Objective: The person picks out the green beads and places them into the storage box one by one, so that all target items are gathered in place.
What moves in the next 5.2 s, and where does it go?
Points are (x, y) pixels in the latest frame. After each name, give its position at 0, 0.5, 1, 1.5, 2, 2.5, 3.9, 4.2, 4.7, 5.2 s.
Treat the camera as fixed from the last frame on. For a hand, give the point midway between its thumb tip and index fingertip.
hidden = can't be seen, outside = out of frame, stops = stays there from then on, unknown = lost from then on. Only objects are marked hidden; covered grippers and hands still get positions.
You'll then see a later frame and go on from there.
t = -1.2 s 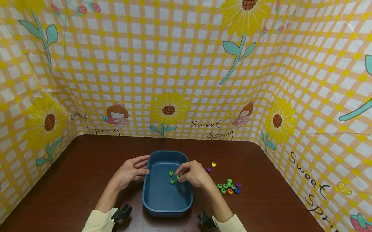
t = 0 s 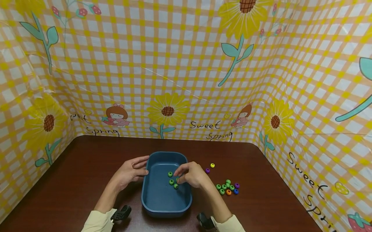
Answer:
green bead: (219, 187) (219, 187) (219, 187) (219, 187) (219, 187) (217, 186) (214, 181) (212, 179) (205, 177) (196, 175)
right hand: (187, 177) (194, 171) (208, 169) (220, 175) (228, 180) (227, 185) (223, 181) (221, 179) (214, 176) (206, 175)

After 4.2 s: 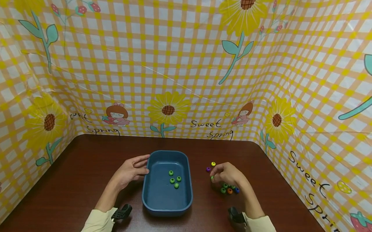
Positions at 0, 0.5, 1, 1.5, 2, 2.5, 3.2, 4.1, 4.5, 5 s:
green bead: (213, 178) (206, 176) (197, 174) (186, 172) (180, 172) (180, 173) (179, 174) (182, 182) stops
right hand: (222, 177) (215, 175) (206, 174) (195, 172) (190, 172) (189, 172) (189, 174) (189, 175) (189, 175) (195, 170)

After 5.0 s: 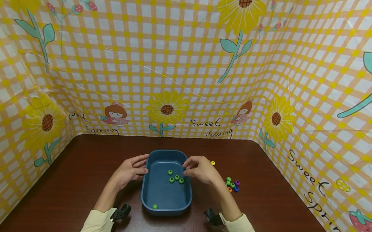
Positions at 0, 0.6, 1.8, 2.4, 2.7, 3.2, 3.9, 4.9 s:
green bead: (222, 189) (222, 189) (222, 189) (222, 189) (222, 189) (222, 188) (222, 188) (207, 175)
right hand: (194, 169) (215, 166) (232, 178) (231, 186) (231, 187) (231, 188) (232, 188) (216, 174)

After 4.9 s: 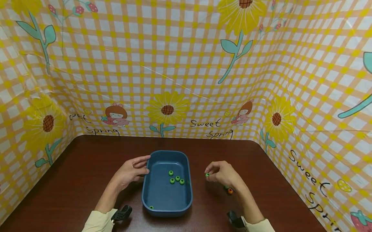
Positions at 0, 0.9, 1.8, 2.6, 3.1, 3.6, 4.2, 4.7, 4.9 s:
green bead: (208, 175) (185, 172) (183, 176) (183, 177) (182, 178) (180, 188) stops
right hand: (216, 175) (193, 171) (192, 175) (192, 177) (191, 177) (191, 177) (191, 176) (202, 169) (210, 166)

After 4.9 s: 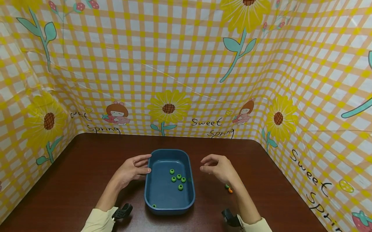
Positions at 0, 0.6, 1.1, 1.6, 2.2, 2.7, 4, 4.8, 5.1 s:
green bead: (230, 179) (230, 179) (230, 179) (230, 179) (230, 178) (229, 179) (222, 169) (207, 165) (203, 165)
right hand: (211, 165) (228, 164) (237, 169) (239, 175) (237, 178) (237, 178) (230, 169) (216, 164) (211, 164)

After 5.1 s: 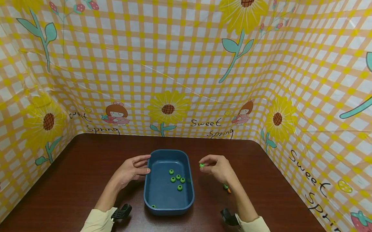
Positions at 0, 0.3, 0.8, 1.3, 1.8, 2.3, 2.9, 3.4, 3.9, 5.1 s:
green bead: (202, 166) (194, 167) (184, 170) (180, 174) (179, 174) (179, 175) (179, 175) (179, 175) (176, 183) (176, 183)
right hand: (210, 165) (202, 166) (192, 170) (188, 173) (188, 174) (188, 174) (188, 174) (188, 173) (187, 173) (195, 169)

